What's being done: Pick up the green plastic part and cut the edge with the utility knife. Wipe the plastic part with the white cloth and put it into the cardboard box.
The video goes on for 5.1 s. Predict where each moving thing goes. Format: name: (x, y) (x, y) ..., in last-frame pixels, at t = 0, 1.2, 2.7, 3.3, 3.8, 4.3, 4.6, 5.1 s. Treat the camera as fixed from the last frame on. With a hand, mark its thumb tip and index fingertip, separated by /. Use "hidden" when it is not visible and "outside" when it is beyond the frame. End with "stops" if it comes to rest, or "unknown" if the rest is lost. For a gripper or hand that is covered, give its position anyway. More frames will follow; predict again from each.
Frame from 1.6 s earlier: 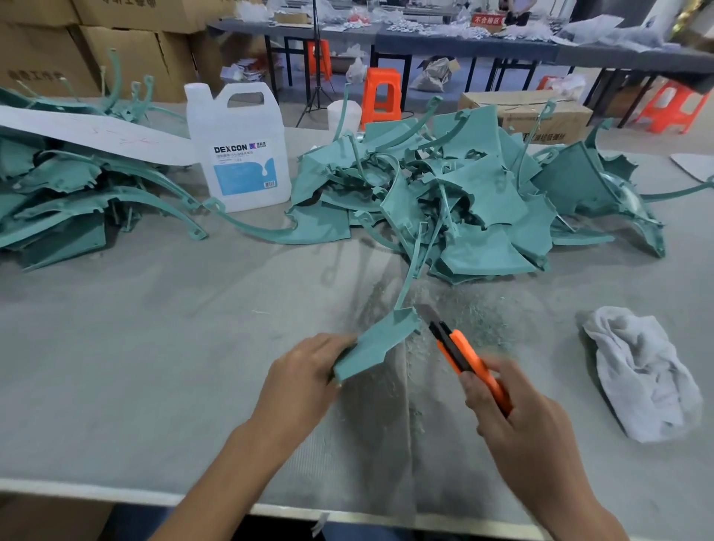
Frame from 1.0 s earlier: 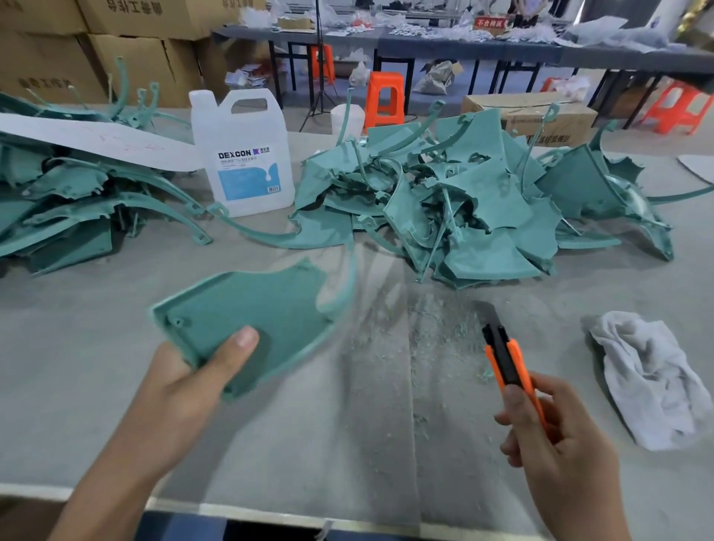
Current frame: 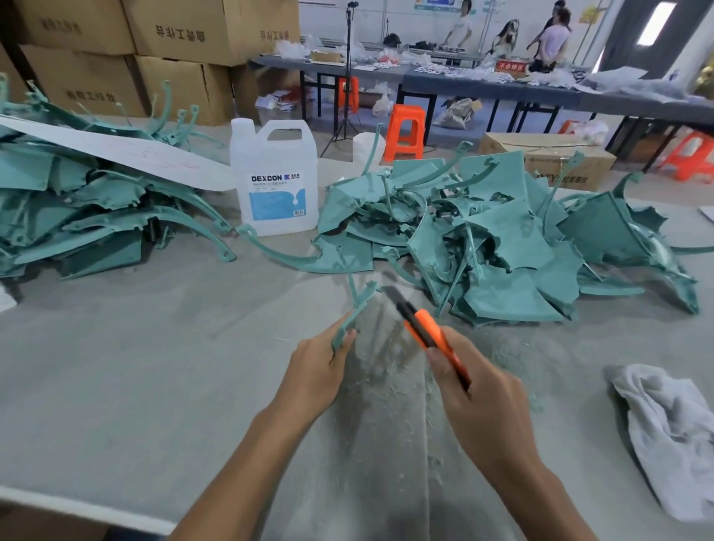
green plastic part with curved arm: (353, 317) (368, 293) (362, 319) (309, 330) (394, 311) (320, 341) (364, 336) (392, 356)
orange and black utility knife: (430, 335) (465, 294) (477, 362) (535, 426) stops
white cloth: (669, 437) (669, 437) (669, 437) outside (396, 334) (380, 307) (407, 277) (487, 491)
left hand: (348, 329)/(350, 332) (368, 303)/(343, 340) (368, 324)/(333, 361) (288, 312)/(304, 291) (348, 319)/(399, 319) (283, 358)/(347, 275) (439, 461)/(390, 300) (294, 315)/(309, 346)
right hand: (431, 350)/(426, 331) (462, 312)/(459, 283) (475, 370)/(470, 356) (707, 448)/(693, 431) (331, 343)/(317, 338) (367, 298)/(364, 298) (378, 287)/(357, 296) (434, 336)/(413, 337)

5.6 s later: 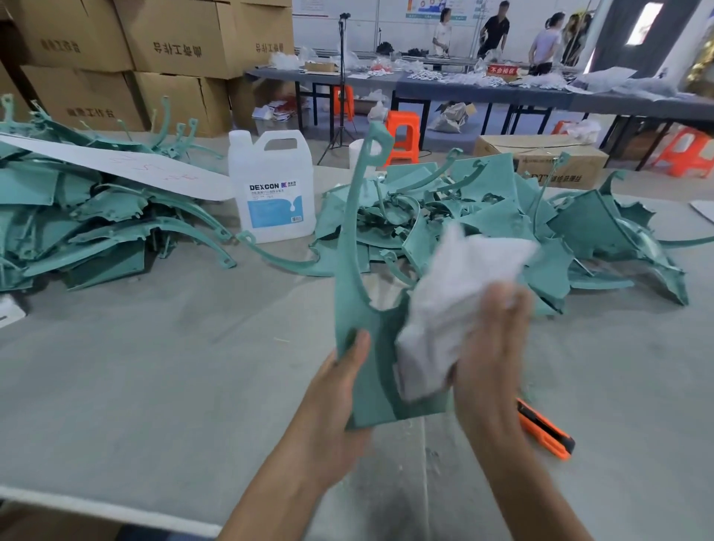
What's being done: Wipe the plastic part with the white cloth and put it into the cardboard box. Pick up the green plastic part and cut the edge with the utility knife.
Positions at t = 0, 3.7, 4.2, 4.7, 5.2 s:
orange and black utility knife: (532, 422) hidden (534, 412) (533, 413) (519, 395)
white cloth: (452, 303) (628, 397) stops
green plastic part with curved arm: (421, 247) (421, 247) (418, 255) (351, 270) (327, 348)

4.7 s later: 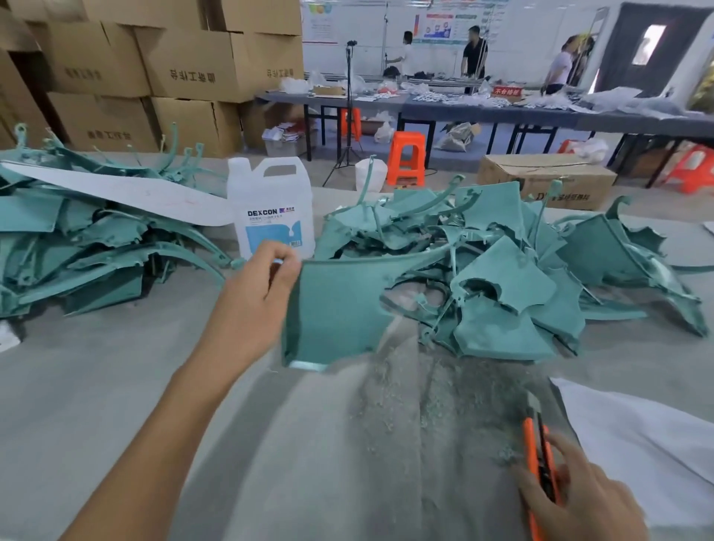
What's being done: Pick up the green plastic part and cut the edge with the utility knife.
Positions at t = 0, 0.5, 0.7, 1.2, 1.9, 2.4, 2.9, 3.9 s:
orange and black utility knife: (540, 463) (523, 444) (462, 450) (391, 461) (444, 375) (393, 431) (408, 349) (412, 402)
green plastic part with curved arm: (337, 310) (315, 387) (326, 389) (331, 407) (284, 485) (312, 412) (300, 420) (294, 471)
left hand: (293, 259)/(294, 268) (316, 390)/(313, 383) (333, 403)/(348, 387) (343, 406)/(327, 436) (277, 487)/(303, 454) (326, 414)/(335, 435) (304, 431)/(317, 438) (334, 457)/(283, 361)
right hand: (510, 465)/(535, 429) (500, 481)/(516, 437) (443, 477)/(462, 425) (394, 506)/(380, 450) (443, 380)/(444, 374) (399, 462)/(382, 422) (414, 359)/(403, 344) (414, 422)/(417, 390)

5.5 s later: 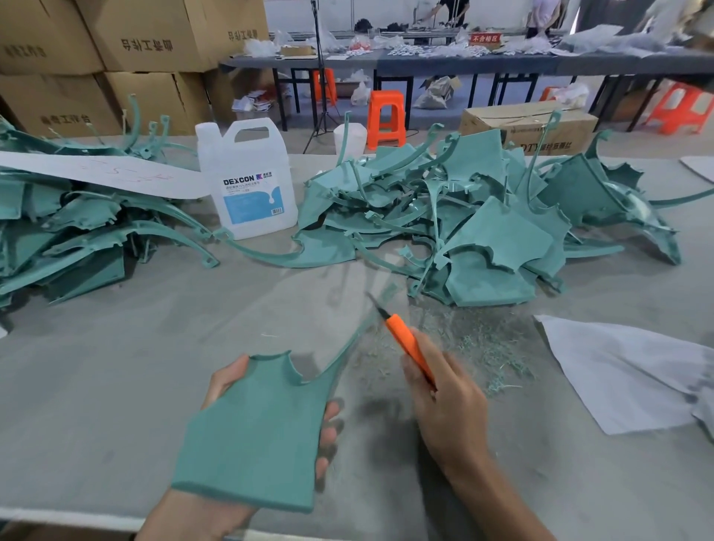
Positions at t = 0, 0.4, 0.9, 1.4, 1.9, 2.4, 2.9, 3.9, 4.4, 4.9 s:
orange and black utility knife: (409, 344) (416, 338) (439, 307) (407, 317) (437, 344) (417, 360) (420, 360) (468, 333) (418, 358) (395, 368)
green plastic part with curved arm: (259, 433) (249, 438) (223, 404) (207, 412) (210, 363) (199, 368) (195, 370) (288, 374) (333, 394) (353, 399)
left hand: (224, 371)/(259, 363) (208, 375)/(241, 367) unknown
right hand: (406, 359)/(411, 330) (411, 353)/(419, 331) (409, 336)/(422, 339) (376, 348)/(394, 348) (431, 358)/(437, 338) (418, 371)/(421, 348) (418, 373)/(423, 349) (467, 347)/(474, 330) (418, 378)/(420, 351) (398, 379)/(393, 354)

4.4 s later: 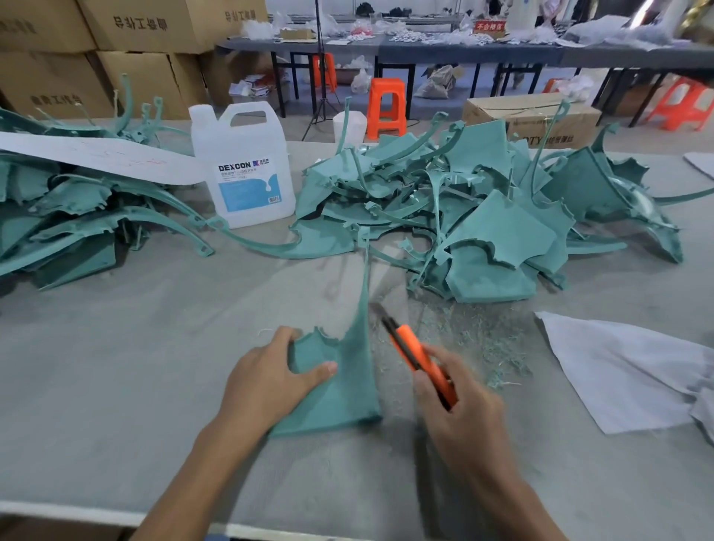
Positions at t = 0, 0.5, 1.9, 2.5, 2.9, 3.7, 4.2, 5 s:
orange and black utility knife: (416, 354) (393, 363) (397, 363) (381, 378) (381, 377) (389, 373) (392, 372) (376, 381)
green plastic part with curved arm: (329, 388) (349, 393) (352, 394) (354, 407) (356, 407) (367, 404) stops
left hand: (334, 365)/(301, 341) (348, 367)/(318, 351) (322, 358)/(317, 367) (330, 361)/(323, 371) (331, 362)/(325, 373) (352, 388)/(315, 366) (351, 386)/(313, 373) (350, 385)/(313, 374)
right hand: (416, 375)/(419, 347) (395, 374)/(391, 349) (399, 376)/(393, 345) (383, 391)/(382, 359) (384, 386)/(381, 363) (388, 392)/(385, 358) (394, 389)/(387, 355) (378, 397)/(375, 365)

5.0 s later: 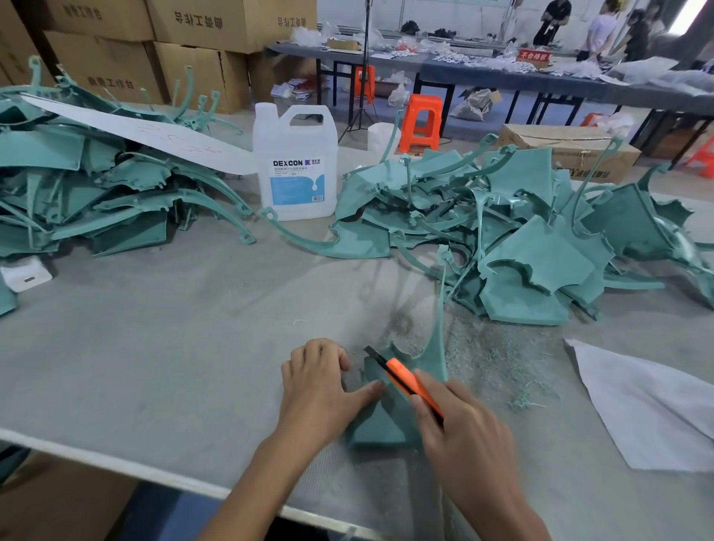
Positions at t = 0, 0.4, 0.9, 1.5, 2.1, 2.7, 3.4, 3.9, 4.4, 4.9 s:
orange and black utility knife: (408, 382) (418, 373) (406, 380) (406, 379) (401, 380) (408, 378) (428, 366) (473, 367) (487, 383) (415, 334)
green plastic part with curved arm: (390, 406) (391, 404) (390, 405) (389, 406) (389, 407) (393, 405) (396, 402) (268, 336) (308, 307) (364, 326)
left hand: (381, 383)/(345, 368) (380, 384)/(345, 368) (381, 383)/(345, 368) (381, 383)/(339, 372) (380, 383)/(338, 371) (383, 382)/(339, 372) (389, 389)/(351, 396) (250, 346)/(244, 343) (293, 299)/(299, 296) (353, 344)/(361, 330)
right hand: (410, 397)/(408, 367) (420, 389)/(420, 350) (410, 398)/(407, 364) (408, 409)/(408, 374) (407, 399)/(398, 363) (417, 389)/(408, 362) (433, 385)/(432, 360) (481, 396)/(480, 365) (488, 412)/(490, 380) (419, 353)/(410, 308)

